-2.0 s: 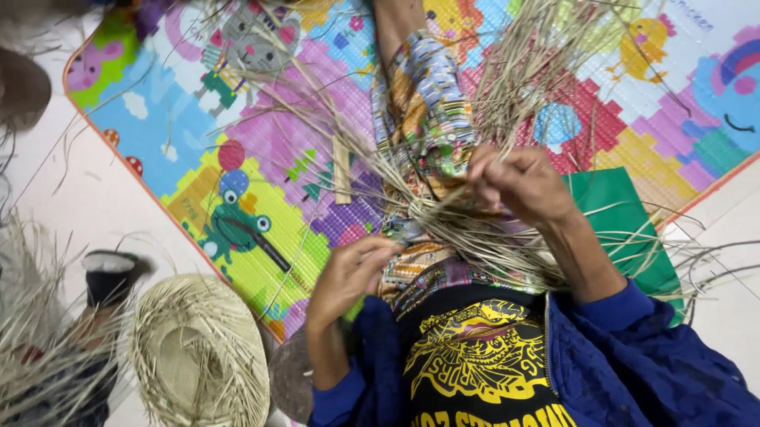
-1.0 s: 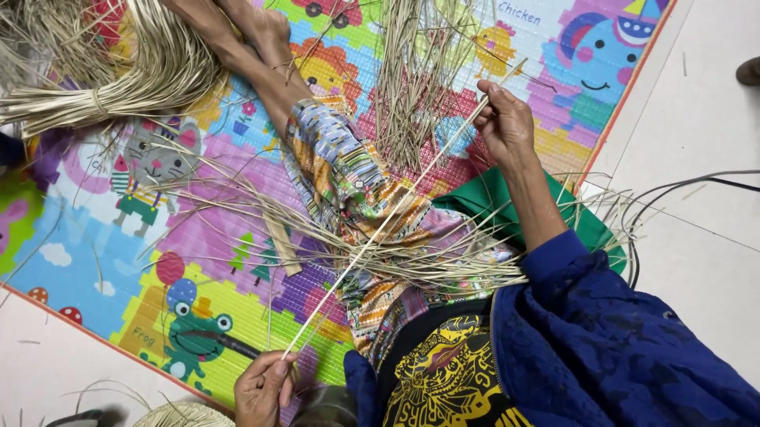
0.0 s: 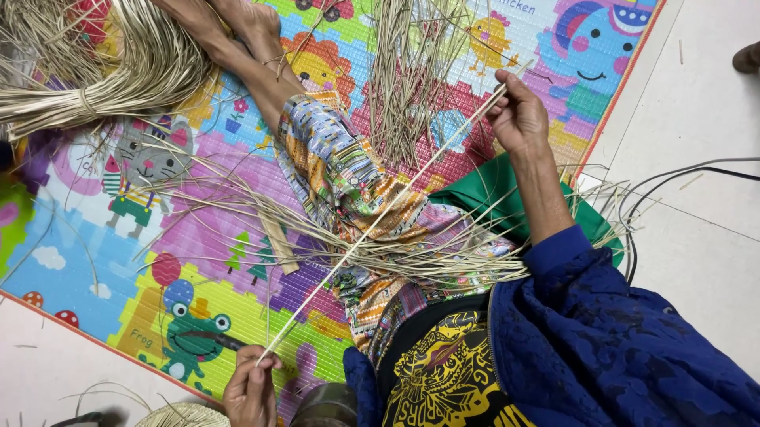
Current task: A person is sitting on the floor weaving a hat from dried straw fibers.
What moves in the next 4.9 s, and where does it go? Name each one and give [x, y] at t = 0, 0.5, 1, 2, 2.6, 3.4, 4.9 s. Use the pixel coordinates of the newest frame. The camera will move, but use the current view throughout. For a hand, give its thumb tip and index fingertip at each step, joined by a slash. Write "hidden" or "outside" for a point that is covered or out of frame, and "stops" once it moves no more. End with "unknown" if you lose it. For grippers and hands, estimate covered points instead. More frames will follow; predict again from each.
partly woven straw piece with long loose ends: [360, 253] [360, 253] [360, 253] [336, 247] [345, 246] stops
single long straw strand: [382, 219] [415, 199] [373, 177] hidden hidden hidden hidden
left hand: [260, 370]/[272, 366] [279, 341]/[282, 331] [318, 268]/[316, 255] [319, 261]/[311, 255] [312, 282]/[304, 278] [344, 261]/[341, 256] [343, 257]/[341, 251]
right hand: [513, 76]/[502, 73] [543, 68]/[539, 65] [449, 125]/[454, 113] [309, 268]/[311, 255] [336, 228]/[339, 231] [349, 240]/[340, 243] [349, 241]/[349, 246]

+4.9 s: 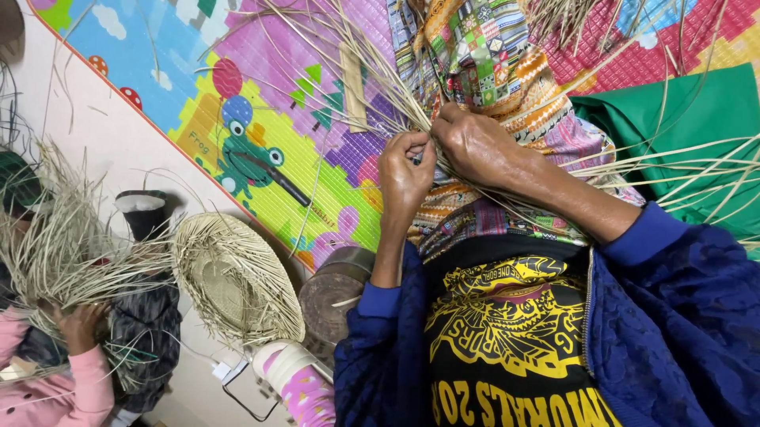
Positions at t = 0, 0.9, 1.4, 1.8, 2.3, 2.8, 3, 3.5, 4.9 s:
partly woven straw piece with long loose ends: [439, 140] [440, 157] [442, 158] [445, 160] [436, 156] [438, 160] [437, 159] [439, 158] [442, 152]
left hand: [430, 148]/[430, 141] [432, 157]/[430, 158] [431, 158]/[430, 158] [432, 158]/[431, 158] [437, 168]/[434, 163] [434, 170]/[434, 165] [436, 172]/[434, 166] [436, 167]/[435, 161] [436, 171]/[439, 168]
right hand: [446, 133]/[443, 138] [449, 150]/[451, 143] [463, 158]/[468, 155] [465, 169]/[464, 161] [431, 156]/[430, 155] [433, 154]/[429, 156] [433, 158]/[430, 156] [445, 172]/[442, 170] [434, 152]/[444, 153]

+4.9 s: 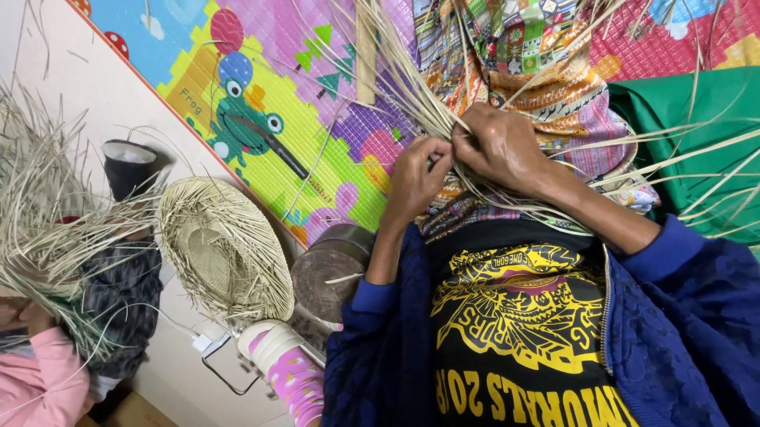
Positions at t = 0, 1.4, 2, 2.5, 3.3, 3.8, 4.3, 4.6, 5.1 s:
partly woven straw piece with long loose ends: [457, 138] [463, 140] [471, 133] [472, 128] [462, 133] stops
left hand: [451, 157]/[454, 154] [452, 145]/[453, 144] [454, 134]/[448, 140] [463, 135]/[457, 135] [450, 131]/[451, 136] [329, 109]/[345, 109] [455, 143]/[446, 135] [456, 141]/[447, 142] [455, 140]/[447, 144]
right hand: [452, 136]/[462, 138] [464, 171]/[465, 152] [520, 141]/[516, 156] [615, 7]/outside [470, 151]/[475, 150] [470, 152]/[477, 152] [470, 152]/[479, 152] [472, 155]/[479, 154] [467, 152]/[470, 141]

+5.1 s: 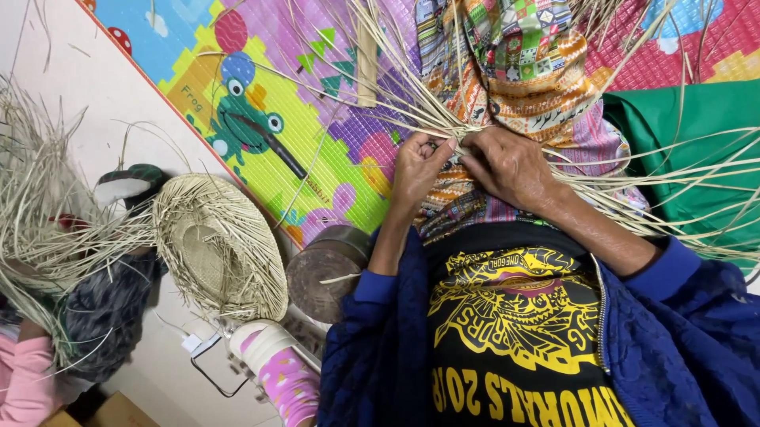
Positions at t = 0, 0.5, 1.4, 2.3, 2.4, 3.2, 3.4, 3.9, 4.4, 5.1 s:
left hand: [456, 143]/[447, 146] [455, 142]/[449, 140] [455, 148]/[454, 140] [449, 139]/[450, 137] [450, 138]/[450, 137] [390, 141]/[376, 121] [438, 170]/[430, 171] [442, 142]/[436, 141] stops
right hand: [466, 154]/[470, 144] [470, 142]/[455, 126] [457, 140]/[458, 135] [457, 141]/[456, 138] [458, 141]/[456, 138] [456, 142]/[450, 136] [456, 140]/[449, 135] [458, 141]/[450, 136] [463, 141]/[454, 132] [465, 142]/[458, 137]

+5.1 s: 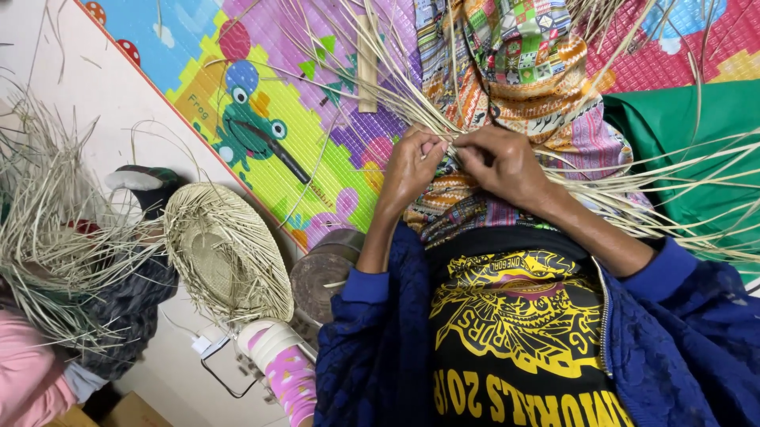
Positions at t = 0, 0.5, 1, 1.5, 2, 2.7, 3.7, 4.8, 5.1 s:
left hand: [444, 146]/[443, 148] [451, 151]/[450, 153] [452, 156]/[452, 153] [448, 154]/[448, 157] [447, 157]/[446, 160] [446, 153]/[448, 158] [451, 158]/[446, 165] [456, 153]/[457, 156] [462, 150]/[462, 149]
right hand: [467, 147]/[460, 141] [456, 128]/[461, 133] [460, 141]/[471, 142] [459, 134]/[458, 134] [465, 148]/[462, 142] [462, 146]/[461, 142] [446, 143]/[447, 138] [471, 162]/[476, 169] [469, 153]/[467, 160]

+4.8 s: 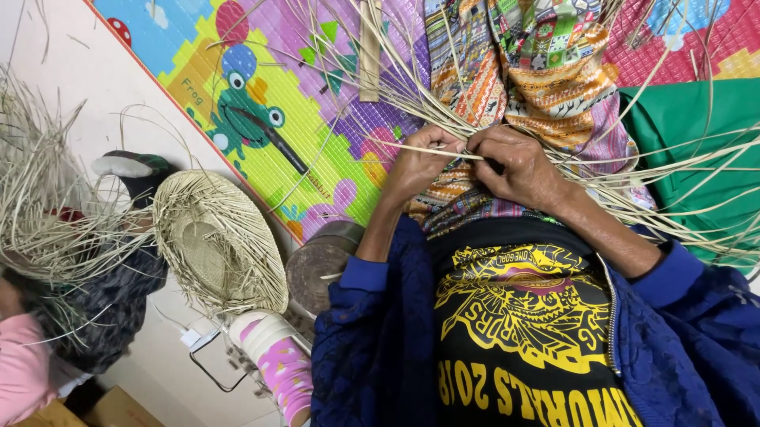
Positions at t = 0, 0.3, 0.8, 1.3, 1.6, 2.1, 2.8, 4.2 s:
left hand: [461, 149]/[461, 151] [466, 145]/[466, 145] [471, 138]/[470, 137] [467, 137]/[467, 135] [468, 136]/[467, 134] [468, 137]/[467, 135] [468, 137]/[467, 135] [468, 148]/[462, 153]
right hand: [476, 158]/[481, 165] [475, 148]/[474, 155] [488, 158]/[492, 154] [484, 157]/[487, 163] [485, 155]/[494, 151] [483, 154]/[492, 151] [482, 157]/[483, 155] [471, 133]/[468, 123]

